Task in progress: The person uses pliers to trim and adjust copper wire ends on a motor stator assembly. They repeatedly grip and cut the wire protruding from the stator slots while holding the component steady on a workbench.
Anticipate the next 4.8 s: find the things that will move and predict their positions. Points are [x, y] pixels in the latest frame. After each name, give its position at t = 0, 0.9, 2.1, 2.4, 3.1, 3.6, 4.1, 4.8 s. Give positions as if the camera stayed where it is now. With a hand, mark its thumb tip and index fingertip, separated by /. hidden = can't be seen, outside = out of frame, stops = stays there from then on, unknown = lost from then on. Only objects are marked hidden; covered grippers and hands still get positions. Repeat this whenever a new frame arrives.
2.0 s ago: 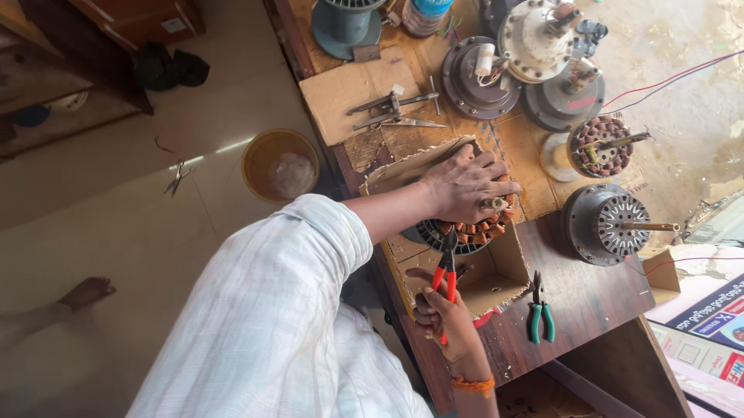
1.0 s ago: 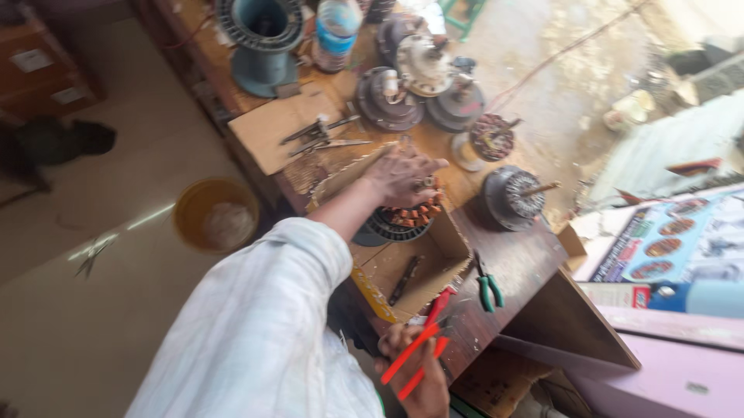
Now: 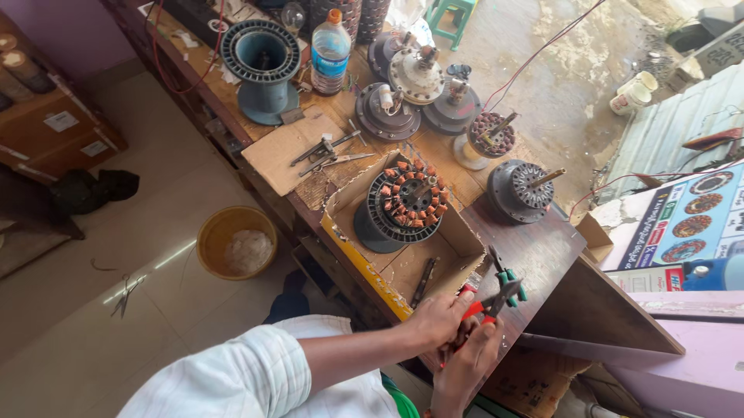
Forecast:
red-handled cutting pliers: [482, 313] [445, 307] [412, 259] [412, 257] [413, 260] [425, 261] [416, 265] [408, 250]
left hand: [474, 294]/[465, 328] [431, 283]/[412, 279] [443, 202]/[439, 177] [448, 200]/[454, 175] [447, 203]/[448, 187] [447, 207]/[448, 193] [445, 204]/[449, 192] [440, 204]/[445, 194]
right hand: [490, 325]/[473, 320] [455, 325]/[458, 302] [421, 253]/[414, 265] [431, 250]/[421, 262] [446, 249]/[428, 255] [439, 269]/[431, 266] [432, 272]/[424, 269] [427, 258]/[414, 254]

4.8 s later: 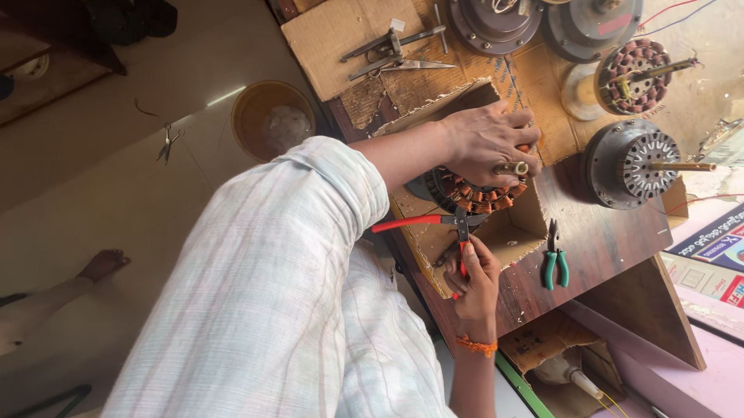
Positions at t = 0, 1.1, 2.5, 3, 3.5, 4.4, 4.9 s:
red-handled cutting pliers: [451, 229] [451, 236] [435, 239] [453, 233] [501, 333] [495, 306] [495, 306]
copper-wound motor stator: [485, 174] [473, 179] [502, 179] [498, 181] [490, 190] [499, 202] [529, 274]
left hand: [514, 187]/[526, 174] [437, 183]/[439, 157] [548, 191]/[558, 153] [521, 186]/[533, 169] [530, 187]/[527, 164] [534, 183]/[517, 170] [583, 274]/[592, 234]
right hand: [470, 248]/[456, 235] [477, 273]/[463, 236] [411, 232]/[411, 231] [432, 247]/[434, 246] [494, 318]/[514, 324] [491, 383]/[488, 371] [576, 343]/[578, 261]

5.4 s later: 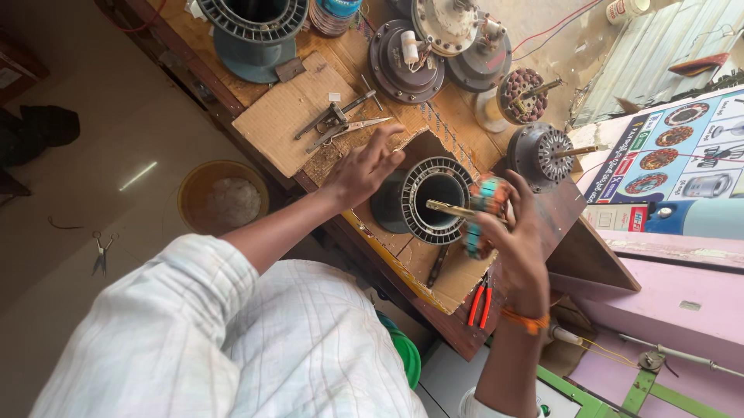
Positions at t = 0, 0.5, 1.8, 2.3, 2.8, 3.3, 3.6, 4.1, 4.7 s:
red-handled cutting pliers: [481, 298] [481, 298] [484, 319] [535, 301] [438, 279] [434, 258] [430, 258] [426, 260] [426, 251]
copper-wound motor stator: [488, 217] [437, 204] [437, 204] [437, 204] [441, 210] [441, 191] [436, 194] [433, 199] [436, 190]
left hand: [399, 156]/[400, 132] [408, 176]/[405, 178] [477, 304]/[465, 305] [516, 322]/[516, 301] [457, 193]/[439, 183] [464, 152]/[442, 153] [464, 161]/[442, 159] [467, 167]/[440, 161] [475, 168]/[446, 160]
right hand: [484, 216]/[506, 179] [484, 243]/[494, 232] [495, 318]/[495, 310] [534, 322]/[521, 313] [453, 301]/[452, 278] [450, 282]/[448, 259] [446, 278]/[443, 257] [443, 270]/[436, 268] [442, 267]/[435, 252]

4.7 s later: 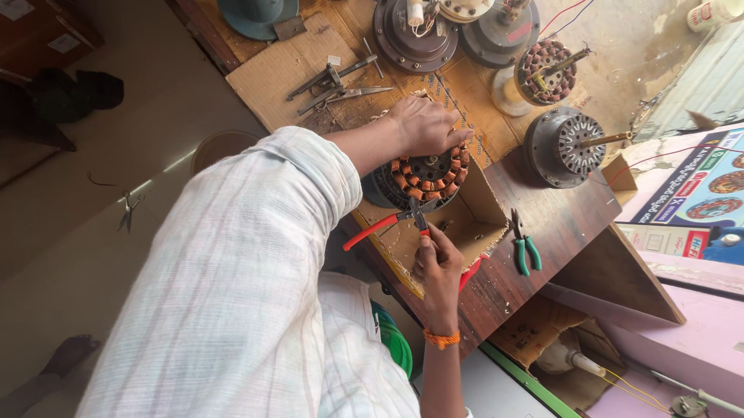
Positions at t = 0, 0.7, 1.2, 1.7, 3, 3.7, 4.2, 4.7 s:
red-handled cutting pliers: [409, 222] [406, 232] [398, 242] [398, 242] [417, 237] [504, 283] [447, 267] [447, 245]
left hand: [468, 134]/[442, 129] [356, 226]/[350, 227] [369, 293]/[370, 293] [454, 106]/[431, 106] [455, 115]/[438, 124] [458, 233]/[451, 256] [430, 271]/[428, 266] [420, 224]/[411, 209]
right hand: [423, 238]/[419, 223] [437, 263]/[422, 235] [400, 255]/[369, 252] [387, 257]/[371, 246] [406, 258]/[401, 247] [493, 285]/[475, 271] [464, 274]/[453, 266] [460, 275]/[458, 252]

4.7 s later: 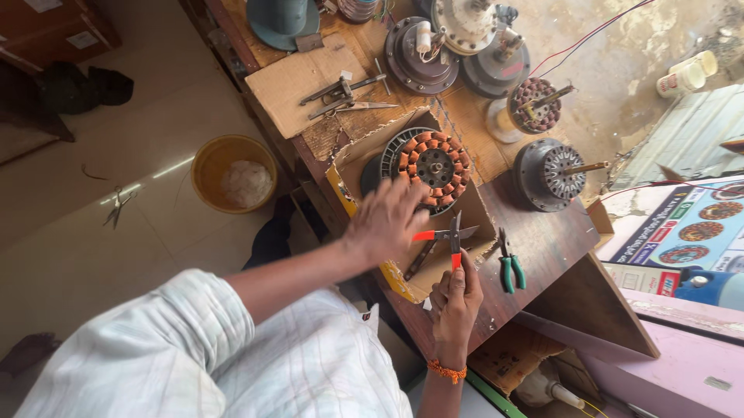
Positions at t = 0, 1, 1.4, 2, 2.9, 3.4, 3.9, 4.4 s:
red-handled cutting pliers: [449, 242] [419, 243] [415, 229] [420, 228] [413, 219] [421, 224] [422, 215] [425, 233]
left hand: [429, 214]/[421, 200] [464, 135]/[443, 136] [468, 146]/[443, 139] [467, 150]/[451, 140] [468, 146]/[462, 139] [470, 148]/[463, 147] [471, 147]/[463, 148] [470, 141]/[459, 142]
right hand: [460, 269]/[458, 249] [440, 266]/[433, 251] [437, 255]/[430, 238] [448, 252]/[430, 235] [430, 221]/[417, 229] [439, 227]/[434, 226] [431, 231]/[444, 208] [436, 243]/[444, 225]

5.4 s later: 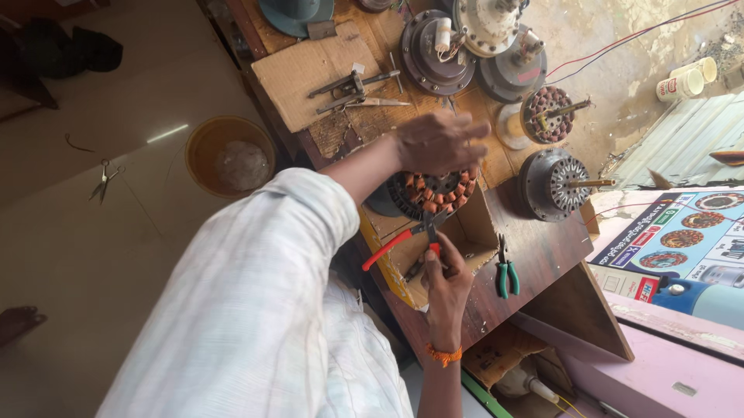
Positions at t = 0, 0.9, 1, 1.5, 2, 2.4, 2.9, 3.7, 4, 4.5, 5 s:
red-handled cutting pliers: [421, 238] [412, 244] [415, 238] [413, 244] [414, 234] [412, 236] [419, 237] [633, 376] outside outside [659, 271]
left hand: [476, 164]/[474, 148] [364, 281]/[361, 285] [365, 279]/[363, 280] [416, 153]/[403, 156] [454, 116]/[439, 120] [454, 117]/[440, 117] [454, 123]/[440, 115] [450, 128]/[441, 118] [451, 126]/[441, 110] stops
right hand: [427, 253]/[432, 234] [427, 260]/[411, 233] [427, 257]/[395, 234] [421, 254]/[375, 249] [410, 244]/[384, 235] [395, 246]/[396, 254] [406, 249]/[407, 251] [664, 370]/[659, 374] outside outside [677, 267]/[634, 243]

